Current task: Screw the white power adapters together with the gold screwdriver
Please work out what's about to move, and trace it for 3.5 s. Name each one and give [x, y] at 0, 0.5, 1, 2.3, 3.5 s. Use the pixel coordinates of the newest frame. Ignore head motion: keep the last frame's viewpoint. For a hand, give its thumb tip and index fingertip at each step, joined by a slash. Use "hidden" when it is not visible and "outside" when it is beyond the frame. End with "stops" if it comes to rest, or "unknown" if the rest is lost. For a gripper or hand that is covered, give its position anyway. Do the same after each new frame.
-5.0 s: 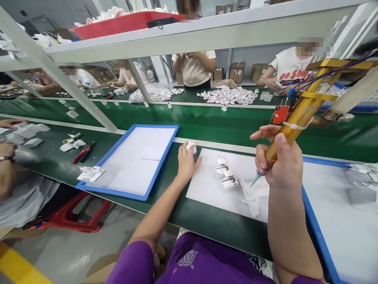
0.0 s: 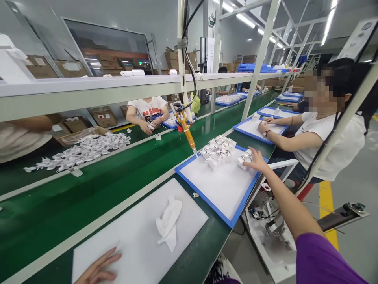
white power adapter: [242, 163] [235, 155] hidden hidden hidden
white power adapter: [245, 159] [238, 151] hidden hidden hidden
white power adapter: [248, 155] [241, 148] hidden hidden hidden
right hand: [244, 163]/[247, 147] [235, 156]/[238, 143] [228, 154]/[230, 152] [230, 156]/[228, 153] [213, 164]/[213, 162]

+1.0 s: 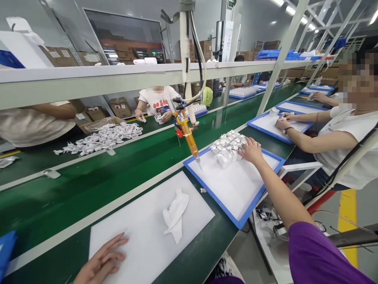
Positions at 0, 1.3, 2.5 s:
right hand: [238, 150]/[241, 147] [241, 152]/[239, 149] [222, 159]/[222, 157]

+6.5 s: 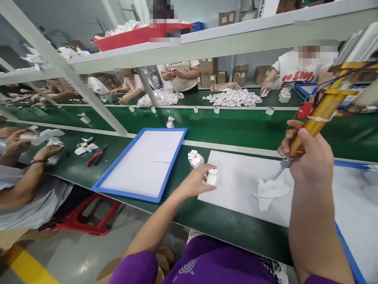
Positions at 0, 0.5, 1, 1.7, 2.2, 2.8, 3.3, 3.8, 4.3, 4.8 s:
gold screwdriver-like dispenser: [315, 124] [312, 121] [304, 125] [299, 125] [298, 125] [300, 121] [307, 121] [304, 122] [311, 120] [314, 121]
white power adapter: [211, 177] [233, 183] [239, 184] [260, 183] [270, 186] [272, 185] [231, 169] stops
white power adapter: [170, 123] [170, 123] [170, 123] [170, 123] [170, 123] [170, 123] [170, 123] [205, 125] [229, 164] [240, 207]
left hand: [215, 187]/[216, 169] [228, 184]/[229, 172] [239, 192]/[235, 182] [259, 193]/[254, 179] [269, 196]/[261, 183] [275, 194]/[263, 181] [231, 174]/[224, 164] [218, 125]/[212, 123] [235, 165]/[241, 151] [253, 222]/[250, 195]
right hand: [299, 132]/[292, 123] [301, 126]/[293, 120] [292, 129]/[280, 132] [290, 131]/[278, 140] [293, 130]/[276, 133] [297, 131]/[282, 128] [298, 127]/[285, 122] [288, 129]/[281, 128] [292, 129]/[288, 128] [291, 131]/[289, 131]

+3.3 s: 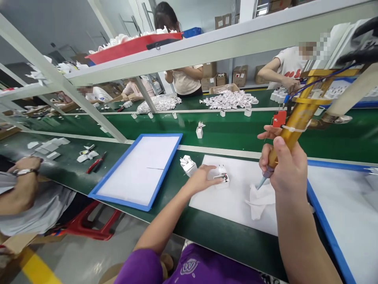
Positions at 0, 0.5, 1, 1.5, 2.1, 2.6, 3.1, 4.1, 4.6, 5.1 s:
gold screwdriver-like dispenser: [294, 126] [297, 124] [302, 123] [302, 129] [295, 131] [291, 134] [290, 133] [294, 129] stops
white power adapter: [200, 131] [207, 125] [239, 163] [240, 216] [230, 207] [242, 206] [241, 203] [236, 198] [229, 194] [229, 194]
white power adapter: [191, 168] [191, 168] [191, 168] [191, 168] [191, 168] [191, 168] [191, 168] [191, 168] [191, 168] [200, 188]
left hand: [222, 180]/[217, 170] [212, 129]/[207, 127] [225, 172]/[231, 157] [242, 233]/[240, 203] [232, 215]/[228, 202] [243, 212]/[240, 194] [243, 210]/[239, 191] [236, 203]/[233, 190] [194, 173]/[187, 168] [199, 195]/[196, 187]
right hand: [276, 136]/[267, 130] [269, 137]/[264, 136] [273, 137]/[271, 136] [270, 140]/[271, 139] [263, 147]/[257, 144] [256, 152]/[253, 152] [260, 149]/[254, 142] [275, 140]/[264, 132] [270, 141]/[263, 135] [268, 142]/[262, 137]

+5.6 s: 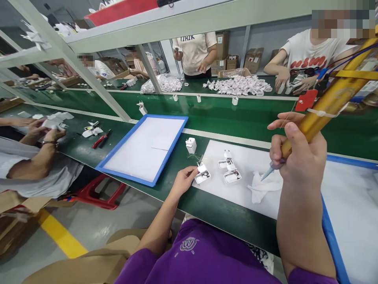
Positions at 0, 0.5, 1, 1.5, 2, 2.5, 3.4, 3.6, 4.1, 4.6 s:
gold screwdriver-like dispenser: [322, 113] [324, 112] [322, 112] [323, 109] [326, 108] [326, 106] [357, 112] [372, 122] outside outside
white power adapter: [232, 176] [232, 176] [232, 176] [232, 176] [232, 176] [232, 176] [232, 176] [232, 176] [232, 176] [225, 169]
white power adapter: [202, 176] [202, 178] [202, 178] [202, 178] [202, 178] [202, 178] [203, 179] [207, 183] [203, 178] [201, 173]
white power adapter: [191, 145] [190, 144] [203, 152] [204, 149] [205, 148] [206, 149] [194, 167] [199, 170] [199, 167] [202, 163]
left hand: [199, 169]/[201, 174] [195, 148]/[188, 139] [204, 151]/[203, 148] [205, 139]/[214, 138] [207, 152]/[204, 139] [210, 157]/[207, 153] [197, 173]/[195, 165] [203, 181]/[197, 165] [206, 181]/[195, 166] [211, 176]/[195, 156]
right hand: [288, 124]/[281, 119] [284, 125]/[281, 120] [286, 124]/[282, 119] [285, 124]/[282, 119] [286, 123]/[284, 118] [287, 123]/[284, 118] [313, 124]/[341, 121] [318, 137]/[367, 122] [235, 186]/[227, 159] [233, 162]/[221, 164]

